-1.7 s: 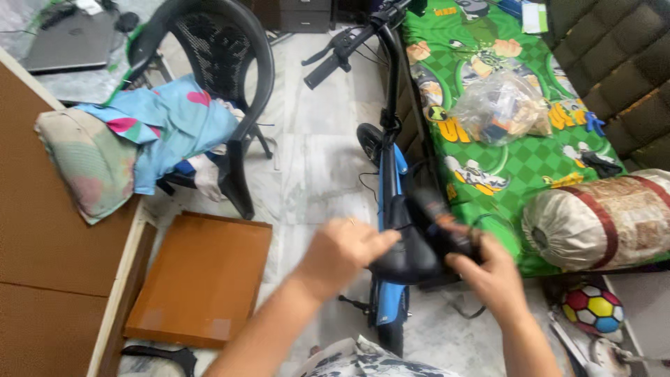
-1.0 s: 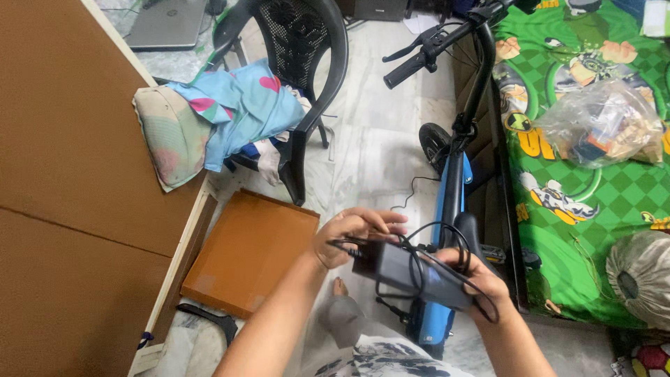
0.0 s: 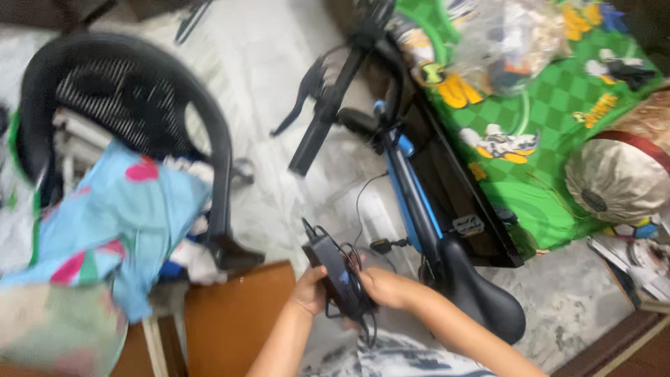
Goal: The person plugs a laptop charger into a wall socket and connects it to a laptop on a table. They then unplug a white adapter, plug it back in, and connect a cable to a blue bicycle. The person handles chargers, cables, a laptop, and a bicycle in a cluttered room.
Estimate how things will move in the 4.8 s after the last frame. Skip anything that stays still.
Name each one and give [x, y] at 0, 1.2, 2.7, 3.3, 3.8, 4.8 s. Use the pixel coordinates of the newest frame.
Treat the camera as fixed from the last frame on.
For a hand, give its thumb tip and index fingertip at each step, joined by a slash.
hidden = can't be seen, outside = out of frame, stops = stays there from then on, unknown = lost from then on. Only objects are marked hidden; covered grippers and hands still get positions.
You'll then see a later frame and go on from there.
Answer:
black power adapter with cable: [338, 275] [343, 187] [385, 183] [440, 171] [532, 147] [540, 144]
left hand: [323, 267]/[341, 253] [351, 190]/[334, 180] [392, 191]/[388, 176] [452, 177]/[451, 146] [539, 150]/[540, 100] [460, 130]/[462, 123]
right hand: [354, 271]/[354, 291] [375, 178]/[374, 179] [401, 196]/[390, 186] [423, 203]/[442, 172] [492, 183]/[499, 158] [530, 157]/[547, 142]

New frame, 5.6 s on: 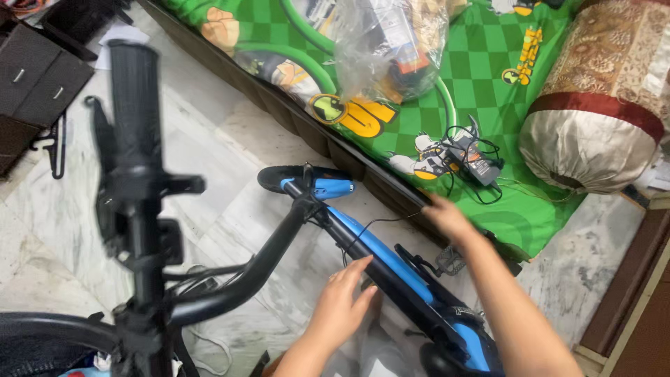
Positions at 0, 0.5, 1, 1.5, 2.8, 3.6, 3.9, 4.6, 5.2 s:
left hand: [372, 289]/[367, 257] outside/[313, 346] outside outside [37, 237]/outside [112, 181]/[99, 128] [106, 173]/[96, 120] outside outside
right hand: [423, 212]/[430, 195] [330, 328]/[324, 315] outside outside [71, 294]/[16, 249] [114, 286]/[91, 245] [118, 277]/[99, 235] [108, 294]/[87, 257] [106, 301]/[77, 266]

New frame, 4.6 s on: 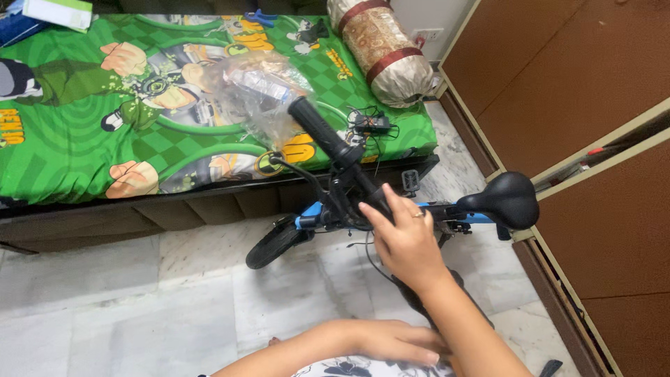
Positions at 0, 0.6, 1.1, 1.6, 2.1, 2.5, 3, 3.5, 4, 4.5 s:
left hand: [431, 358]/[448, 352] outside/[431, 373] [360, 313]/[353, 280] [331, 223]/[299, 177] [364, 181]/[367, 125] [362, 180]/[364, 126] [361, 177]/[365, 123] [383, 134]/[382, 77] [384, 140]/[386, 87] [381, 138]/[379, 103]
right hand: [378, 231]/[364, 206] [380, 235]/[368, 210] [381, 236]/[366, 211] [370, 252]/[421, 199] [374, 232]/[432, 181] [376, 234]/[431, 181] [376, 231]/[428, 177] [360, 167]/[411, 113] [352, 177]/[393, 124] [377, 168]/[398, 129]

